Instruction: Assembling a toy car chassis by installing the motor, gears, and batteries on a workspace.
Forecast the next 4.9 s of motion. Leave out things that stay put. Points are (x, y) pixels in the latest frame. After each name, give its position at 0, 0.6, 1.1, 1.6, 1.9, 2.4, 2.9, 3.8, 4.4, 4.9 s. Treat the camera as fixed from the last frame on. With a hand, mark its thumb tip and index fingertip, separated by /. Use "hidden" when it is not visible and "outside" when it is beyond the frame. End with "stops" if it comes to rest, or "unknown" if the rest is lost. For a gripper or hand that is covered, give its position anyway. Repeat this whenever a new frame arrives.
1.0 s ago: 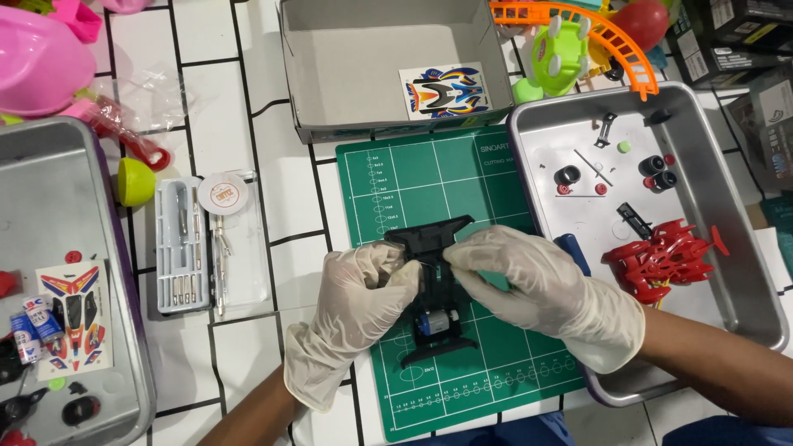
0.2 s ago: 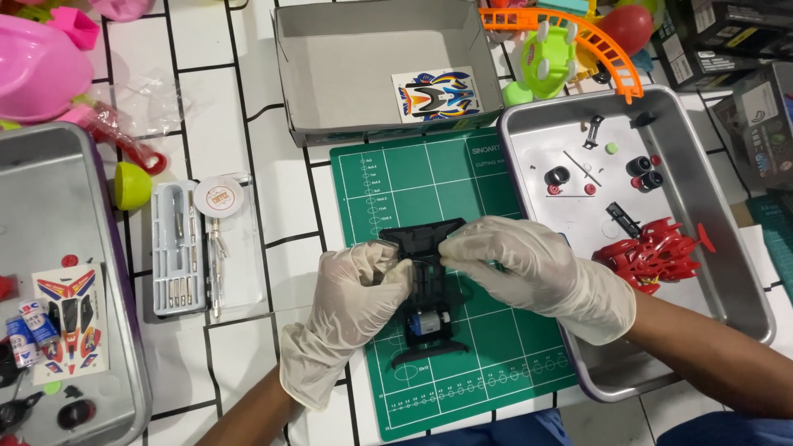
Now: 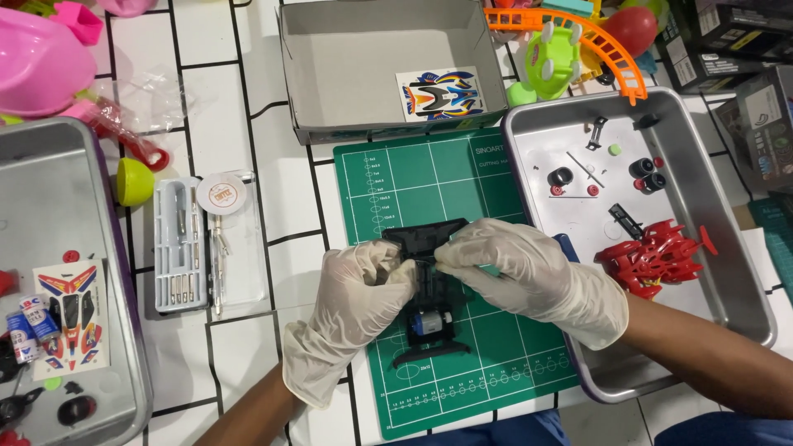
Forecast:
left hand: (414, 266)/(399, 263) (412, 263)/(377, 290) (416, 274)/(391, 287) (419, 277)/(413, 274) (423, 278)/(425, 262) (417, 266)/(391, 303) (419, 268)/(420, 276) (413, 263)/(367, 291) (407, 262)/(407, 249) (409, 264)/(416, 250)
right hand: (448, 277)/(446, 258) (471, 250)/(449, 246) (452, 265)/(464, 196) (436, 273)/(439, 219) (442, 275)/(434, 236) (438, 270)/(436, 224) (438, 259)/(439, 215) (676, 286)/(669, 245) (629, 225)/(626, 197) (620, 219)/(616, 193)

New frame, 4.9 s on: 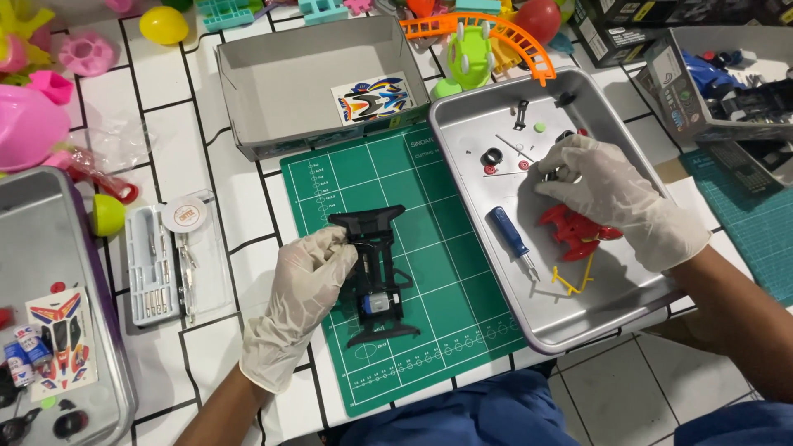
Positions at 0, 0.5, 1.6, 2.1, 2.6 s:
small black plastic gear cover: (551, 176) (516, 182) (493, 166) (372, 241) (370, 235)
left hand: (349, 249)/(356, 236) (347, 248)/(356, 238) (351, 252)/(359, 239) (350, 250)/(357, 249) (352, 252)/(333, 281)
right hand: (547, 185)/(540, 162) (529, 179)/(516, 163) (508, 185)/(505, 157) (391, 251)/(381, 217) (388, 248)/(384, 219)

